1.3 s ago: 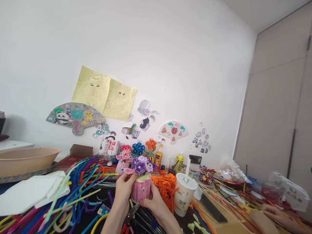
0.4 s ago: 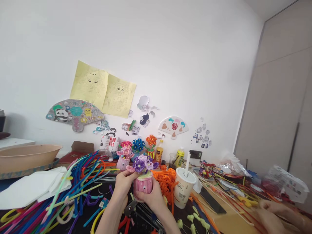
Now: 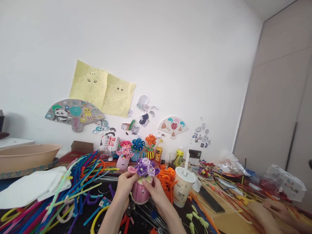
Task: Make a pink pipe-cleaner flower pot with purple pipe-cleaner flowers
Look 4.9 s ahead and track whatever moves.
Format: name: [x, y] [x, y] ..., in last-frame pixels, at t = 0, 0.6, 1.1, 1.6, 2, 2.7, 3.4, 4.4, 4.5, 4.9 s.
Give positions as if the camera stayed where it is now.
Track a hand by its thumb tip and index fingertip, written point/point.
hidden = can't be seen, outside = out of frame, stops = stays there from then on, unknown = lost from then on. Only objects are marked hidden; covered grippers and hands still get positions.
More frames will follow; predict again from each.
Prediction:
left hand: [143, 173]/[141, 174] [146, 176]/[143, 180] [146, 176]/[144, 178] [141, 174]/[140, 177] [139, 175]/[140, 178] [139, 172]/[138, 176] [138, 174]/[137, 178] [149, 188]/[146, 177] [149, 189]/[145, 176] [145, 184]/[141, 177]
right hand: [144, 181]/[144, 175] [146, 180]/[148, 176] [147, 179]/[149, 176] [145, 180]/[147, 174] [145, 180]/[146, 174] [146, 179]/[147, 175] [145, 180]/[146, 173] [146, 180]/[148, 173] [148, 179]/[150, 173] [150, 175]/[149, 171]

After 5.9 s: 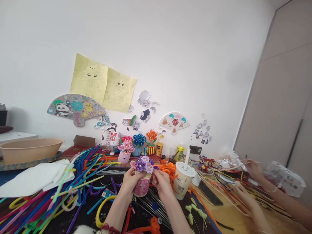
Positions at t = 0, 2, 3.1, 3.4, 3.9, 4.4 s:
pink pipe-cleaner pot with purple flowers: [142, 179] [143, 181] [143, 178] [148, 171] [147, 173] [147, 175]
left hand: [148, 174]/[143, 169] [151, 176]/[145, 173] [145, 170]/[144, 167] [143, 164]/[141, 156] [144, 161]/[141, 154] [140, 162]/[138, 159]
right hand: [152, 169]/[155, 178] [151, 170]/[155, 176] [140, 188]/[143, 170] [147, 175]/[149, 165] [146, 179]/[148, 166] [147, 182]/[148, 168]

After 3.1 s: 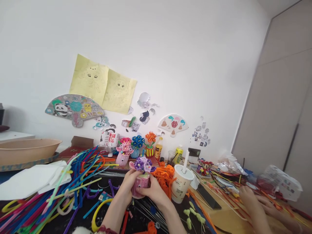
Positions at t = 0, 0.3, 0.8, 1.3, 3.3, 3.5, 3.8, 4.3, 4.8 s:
pink pipe-cleaner pot with purple flowers: [141, 181] [147, 173] [145, 176] [145, 178] hidden [130, 155] [134, 155] [126, 162] [150, 161]
left hand: [144, 172]/[143, 169] [142, 166]/[140, 157] [142, 163]/[139, 156] [139, 164]/[136, 161] unknown
right hand: [138, 190]/[142, 172] [145, 178]/[147, 167] [144, 182]/[146, 169] [146, 184]/[146, 170] [156, 169]/[156, 160] [155, 170]/[153, 162] [154, 171]/[151, 164] [152, 172]/[148, 167] [155, 173]/[153, 168]

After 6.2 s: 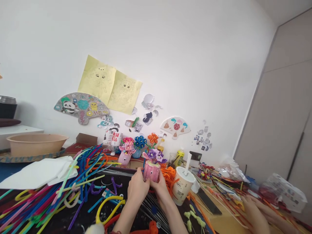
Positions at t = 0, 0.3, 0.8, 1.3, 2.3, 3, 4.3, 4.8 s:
pink pipe-cleaner pot with purple flowers: [152, 168] [152, 167] [153, 167] [153, 168] [156, 170] [155, 168] [150, 174] [144, 180]
left hand: [146, 181]/[144, 171] [146, 186]/[146, 170] [144, 184]/[144, 173] [147, 183]/[144, 165] [145, 181]/[156, 165] [148, 185]/[148, 164] [136, 183]/[141, 171] [94, 178]/[99, 176]
right hand: [147, 181]/[154, 167] [149, 178]/[153, 166] [151, 176]/[156, 163] [150, 180]/[155, 164] [151, 181]/[154, 167] [153, 179]/[154, 165] [144, 185]/[149, 172] [142, 193]/[145, 175]

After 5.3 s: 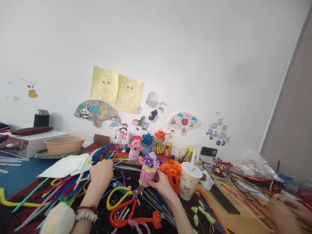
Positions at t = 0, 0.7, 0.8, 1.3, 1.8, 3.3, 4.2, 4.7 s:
purple pipe cleaner: hidden [141, 182] [141, 184] [146, 198] [143, 196] [147, 194] [150, 198] [151, 198]
pink pipe cleaner: [115, 231] [115, 231] [115, 231] [115, 231] [103, 225] [138, 194] [141, 194] [141, 197]
left hand: [106, 167]/[110, 169] [147, 170]/[146, 175] [146, 171]/[146, 176] [117, 209]/[120, 213] [88, 226]/[91, 232] [144, 170]/[140, 178] [144, 171]/[142, 176] [146, 170]/[142, 176]
right hand: [149, 184]/[149, 169] [145, 174]/[140, 176] [144, 177]/[140, 179] [143, 185]/[140, 186] [142, 186]/[139, 187] [141, 181]/[141, 186] [140, 181]/[142, 190] [139, 180]/[137, 185]

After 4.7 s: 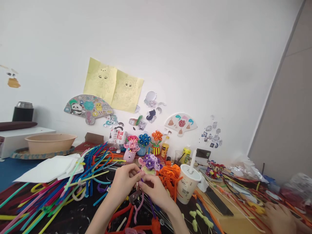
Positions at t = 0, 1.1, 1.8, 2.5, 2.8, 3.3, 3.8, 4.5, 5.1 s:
purple pipe cleaner: [152, 204] [157, 204] [152, 180] [149, 197] [145, 201] [148, 177] [147, 173] [150, 195] [148, 178]
pink pipe cleaner: [140, 203] [163, 206] [145, 173] [141, 179] [153, 201] [144, 172] [144, 170] [152, 204] [138, 205]
right hand: [138, 183]/[136, 189] [147, 178]/[146, 187] [147, 175]/[143, 177] [144, 179]/[142, 179] [143, 184]/[142, 185] [144, 175]/[146, 178] [150, 177]/[149, 183] [146, 178]/[149, 184] [144, 186]/[148, 182]

